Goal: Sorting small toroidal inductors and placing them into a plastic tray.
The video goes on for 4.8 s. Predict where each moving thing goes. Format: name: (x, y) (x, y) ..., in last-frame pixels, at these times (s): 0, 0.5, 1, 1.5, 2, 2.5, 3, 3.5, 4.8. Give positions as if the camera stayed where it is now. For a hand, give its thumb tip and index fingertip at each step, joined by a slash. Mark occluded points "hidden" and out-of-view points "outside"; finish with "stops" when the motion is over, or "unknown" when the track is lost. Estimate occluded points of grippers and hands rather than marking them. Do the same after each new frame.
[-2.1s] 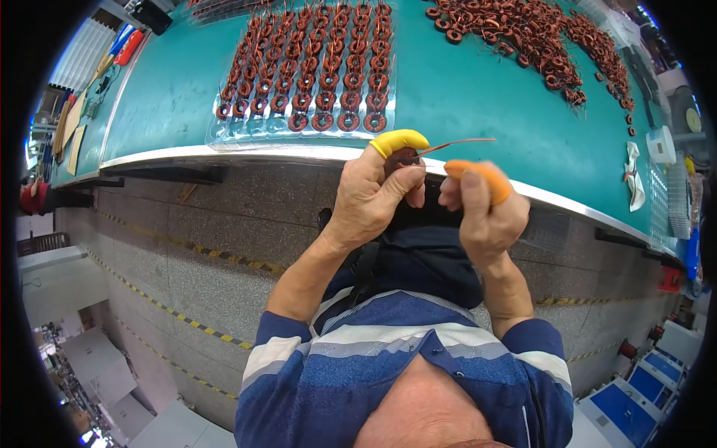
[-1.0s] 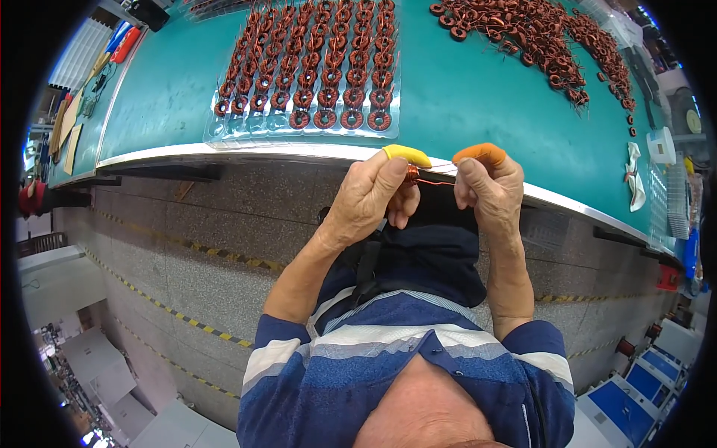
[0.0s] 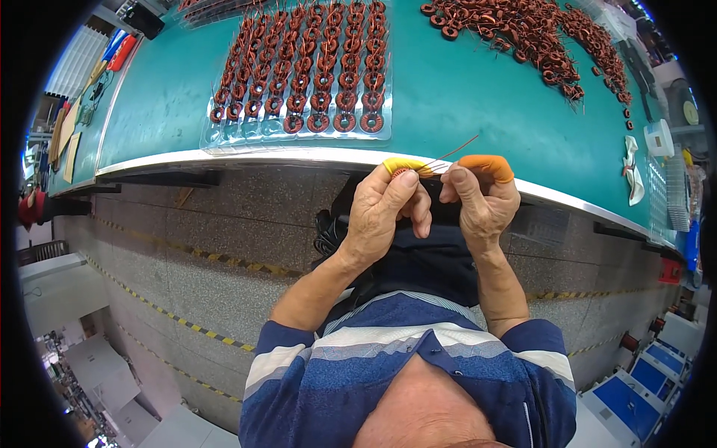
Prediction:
copper-wound toroidal inductor: (403, 176) (417, 182) (405, 191) (408, 191) (401, 184) (395, 180) (381, 180) (276, 121) (270, 126)
left hand: (407, 170)/(428, 170) (422, 184)/(420, 158) (411, 218)/(412, 183) (419, 211)/(408, 172) (401, 185)/(412, 169) (401, 182)/(407, 169) (390, 182)/(394, 172) (273, 120)/(265, 114) (275, 144)/(268, 123)
right hand: (455, 169)/(459, 155) (448, 174)/(431, 179) (431, 178)/(422, 188) (434, 181)/(429, 188) (434, 168)/(428, 155) (438, 173)/(426, 151) (450, 165)/(446, 139) (485, 151)/(482, 136) (590, 97)/(586, 99)

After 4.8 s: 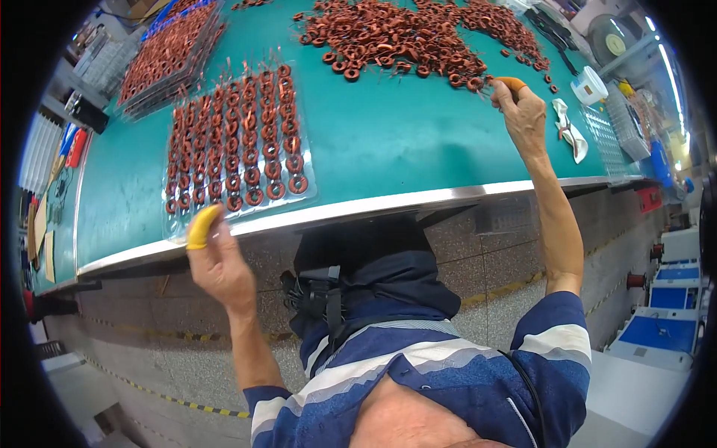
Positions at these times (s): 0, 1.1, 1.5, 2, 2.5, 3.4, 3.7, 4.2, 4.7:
copper-wound toroidal inductor: (490, 82) (363, 207) (339, 201) (326, 208) (325, 207) (326, 223) (318, 217) (332, 226) (325, 226)
left hand: (224, 224)/(213, 208) (376, 218)/(363, 188) (351, 201)/(344, 183) (334, 206)/(343, 197) (337, 212)/(331, 186) (326, 221)/(337, 215) (318, 216)/(331, 205) (341, 234)/(338, 210) (325, 232)/(331, 208)
right hand: (498, 83)/(496, 86) (377, 172)/(369, 172) (360, 213)/(368, 206) (375, 169)/(361, 172) (357, 191)/(347, 192) (355, 196)/(350, 196) (359, 190)/(354, 185) (354, 200)/(349, 214) (354, 209)/(355, 215)

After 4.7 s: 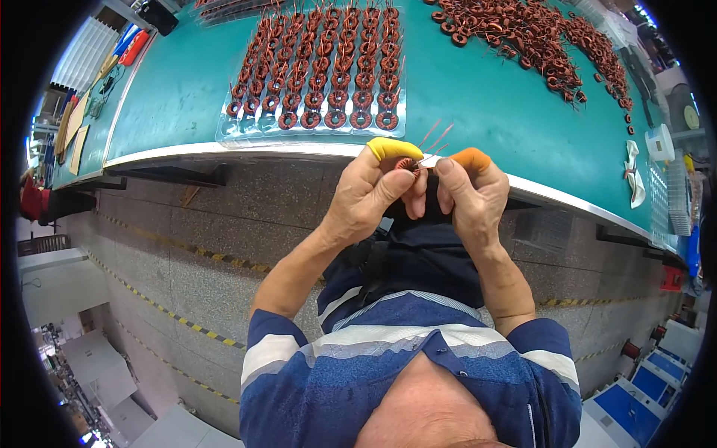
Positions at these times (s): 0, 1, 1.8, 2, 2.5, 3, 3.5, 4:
copper-wound toroidal inductor: (407, 169) (390, 161) (403, 177) (404, 177) (397, 180) (267, 118) (266, 120) (262, 122)
left hand: (409, 174)/(418, 153) (396, 155)/(408, 148) (416, 181)/(415, 166) (416, 182)/(405, 162) (404, 183)/(407, 172) (266, 114)/(262, 110) (259, 120)/(256, 115) (255, 121)/(252, 113)
right hand: (441, 162)/(438, 170) (458, 150)/(456, 138) (430, 166)/(433, 156) (423, 162)/(428, 160) (424, 169)/(428, 137) (478, 149)/(476, 134) (571, 115)/(577, 106) (583, 95)/(584, 92)

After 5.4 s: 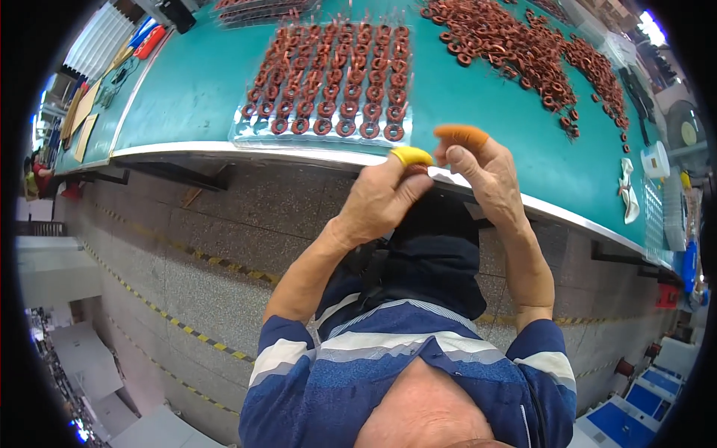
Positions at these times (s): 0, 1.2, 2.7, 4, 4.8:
copper-wound toroidal inductor: (416, 170) (428, 183) (410, 193) (412, 198) (420, 196)
left hand: (432, 181)/(429, 163) (429, 179)/(442, 178) (425, 198)/(424, 180) (421, 199)/(427, 192) (430, 206)/(427, 180)
right hand: (455, 149)/(448, 140) (473, 166)/(460, 172) (455, 165)/(442, 173) (457, 184)/(438, 177) (452, 188)/(434, 196)

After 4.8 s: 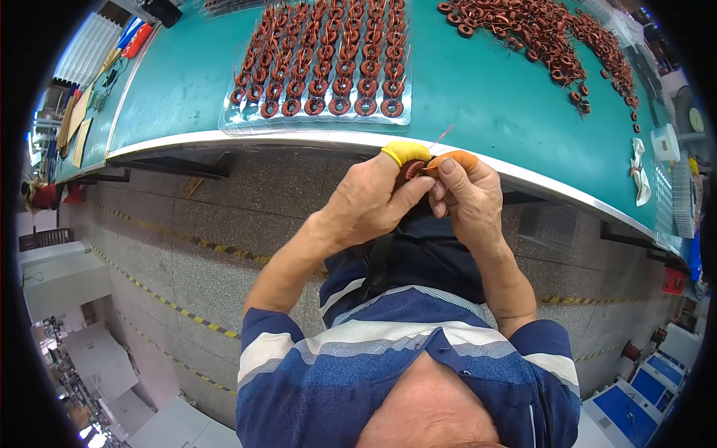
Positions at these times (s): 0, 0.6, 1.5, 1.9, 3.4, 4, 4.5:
copper-wound toroidal inductor: (413, 171) (404, 176) (404, 171) (406, 169) (263, 102) (252, 110) (252, 110)
left hand: (425, 182)/(420, 153) (416, 196)/(404, 167) (409, 173)/(419, 155) (416, 168)/(427, 158) (253, 100)/(248, 96) (209, 127)/(207, 119) (219, 138)/(221, 128)
right hand: (448, 160)/(430, 169) (432, 167)/(428, 175) (430, 165)/(431, 163) (442, 167)/(436, 145) (500, 137)/(480, 132) (585, 104)/(598, 93) (595, 98)/(609, 88)

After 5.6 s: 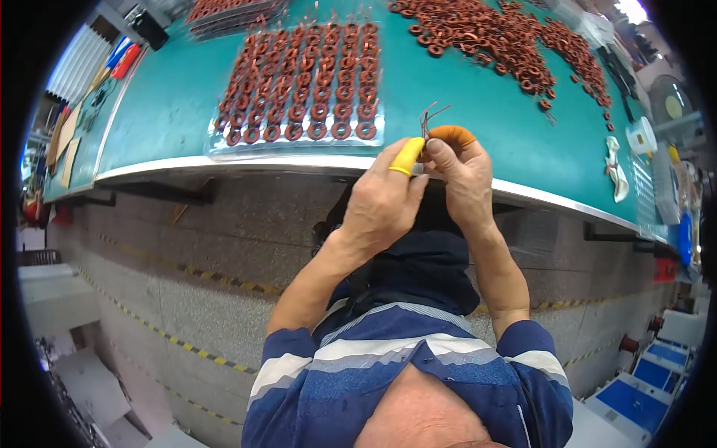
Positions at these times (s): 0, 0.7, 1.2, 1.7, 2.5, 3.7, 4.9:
copper-wound toroidal inductor: (426, 151) (392, 185) (394, 168) (385, 178) (384, 174) (364, 184) (390, 193)
left hand: (419, 176)/(414, 144) (400, 191)/(403, 169) (406, 178)/(403, 156) (402, 177)/(407, 172) (399, 181)/(398, 162) (371, 184)/(382, 177) (397, 202)/(396, 182)
right hand: (438, 141)/(432, 135) (429, 155)/(416, 156) (430, 187)/(435, 185) (444, 155)/(428, 166) (425, 161)/(419, 166) (417, 169)/(410, 171) (414, 180)/(407, 192)

